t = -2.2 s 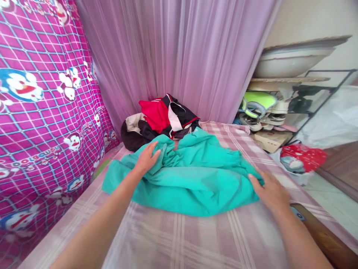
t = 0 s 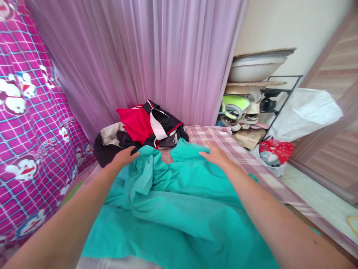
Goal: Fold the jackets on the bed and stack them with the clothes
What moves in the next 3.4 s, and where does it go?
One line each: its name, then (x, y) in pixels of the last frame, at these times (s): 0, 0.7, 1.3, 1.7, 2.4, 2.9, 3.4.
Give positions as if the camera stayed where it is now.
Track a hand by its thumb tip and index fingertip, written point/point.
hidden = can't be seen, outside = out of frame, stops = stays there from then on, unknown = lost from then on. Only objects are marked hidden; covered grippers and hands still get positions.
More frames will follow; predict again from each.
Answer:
teal jacket: (176, 205) (169, 186) (174, 188) (172, 185) (167, 193) (171, 190) (168, 197)
left hand: (138, 154)/(135, 147) (117, 131)/(113, 131) (129, 198)/(132, 189) (133, 201)/(137, 197) (188, 187)/(191, 190) (202, 222)/(204, 212) (149, 244)/(150, 235)

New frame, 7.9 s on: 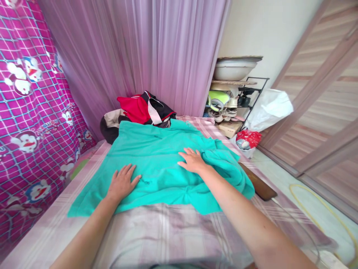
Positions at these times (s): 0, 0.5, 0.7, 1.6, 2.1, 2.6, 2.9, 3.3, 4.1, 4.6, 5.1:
teal jacket: (167, 162) (167, 163) (168, 163) (175, 165) (178, 163) (175, 166) (172, 165) (168, 169) (164, 168) (165, 154) (165, 151)
left hand: (139, 176)/(136, 166) (138, 177)/(135, 167) (137, 177)/(135, 166) (135, 171)/(132, 162) (113, 163)/(110, 167) (112, 155)/(108, 154) (108, 159)/(103, 160) (109, 147)/(107, 151) (126, 128)/(126, 134) (125, 115)/(116, 112) (148, 167)/(147, 157)
right hand: (180, 162)/(179, 153) (204, 152)/(206, 145) (180, 163)/(180, 155) (222, 153)/(224, 151) (222, 157)/(226, 157) (221, 156)/(224, 156) (215, 155)/(215, 154) (209, 139)/(212, 135) (192, 136)/(194, 136) (196, 121)/(201, 115) (172, 166)/(173, 158)

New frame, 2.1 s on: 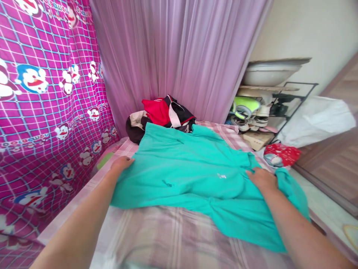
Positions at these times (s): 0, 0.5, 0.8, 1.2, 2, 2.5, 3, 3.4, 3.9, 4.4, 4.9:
teal jacket: (195, 170) (191, 172) (189, 171) (184, 174) (179, 172) (181, 158) (182, 155) stops
left hand: (134, 160)/(130, 162) (134, 152)/(130, 151) (130, 155)/(125, 155) (132, 144)/(130, 147) (148, 128)/(146, 134) (148, 116)/(141, 113) (164, 168)/(164, 159) stops
right hand: (247, 171)/(251, 171) (246, 169)/(249, 170) (238, 167)/(238, 166) (232, 148)/(236, 144) (212, 143)/(214, 143) (218, 128)/(224, 122) (189, 172)/(190, 163) (215, 166)/(218, 160) (238, 160)/(235, 161) (239, 161)/(240, 162) (253, 160)/(254, 159)

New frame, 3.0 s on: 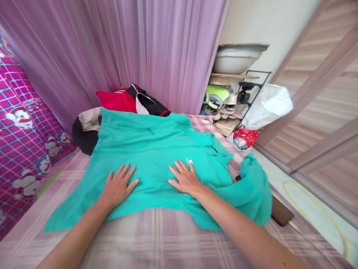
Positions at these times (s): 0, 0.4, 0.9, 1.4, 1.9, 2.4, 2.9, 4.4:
teal jacket: (158, 161) (159, 161) (159, 161) (157, 160) (158, 160) (159, 161) (160, 163) (165, 165)
right hand: (167, 182)/(168, 168) (195, 168)/(197, 158) (217, 157)/(214, 156) (217, 156)/(218, 155) (229, 153)/(229, 151) (193, 167)/(195, 158) (194, 164)/(195, 156) (193, 178)/(194, 168)

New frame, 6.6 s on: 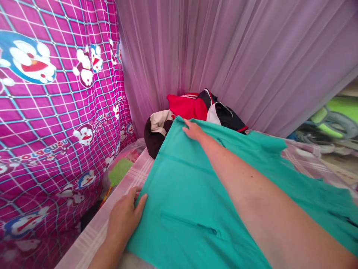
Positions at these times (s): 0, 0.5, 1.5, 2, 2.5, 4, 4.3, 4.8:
teal jacket: (224, 198) (245, 206) (262, 225) (257, 221) (262, 228) (247, 214) (247, 212) (246, 209)
left hand: (143, 196)/(141, 192) (145, 198)/(142, 183) outside/(229, 248) (170, 241)/(165, 211) outside/(202, 251) (193, 265)/(190, 230) stops
right hand: (183, 127)/(182, 120) (200, 212)/(196, 189) outside/(242, 246) outside/(244, 247) outside/(244, 249) outside/(328, 255) outside/(339, 263) outside

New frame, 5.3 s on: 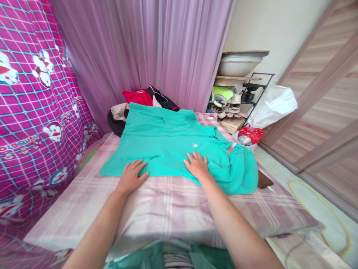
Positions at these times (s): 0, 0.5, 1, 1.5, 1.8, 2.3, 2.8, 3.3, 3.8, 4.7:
left hand: (147, 173)/(146, 163) (155, 166)/(154, 157) (119, 163)/(117, 158) (115, 163)/(113, 160) (116, 163)/(117, 159) (118, 162)/(118, 157) (118, 163)/(119, 159) (120, 164)/(120, 159) (114, 164)/(117, 161) (118, 151)/(115, 154)
right hand: (185, 160)/(187, 154) (186, 160)/(188, 154) (186, 160)/(189, 154) (186, 160)/(189, 155) (187, 160)/(190, 154) (195, 157)/(202, 158) (214, 147)/(218, 147) (217, 148)/(219, 147) (194, 156)/(195, 149) (193, 156)/(194, 151)

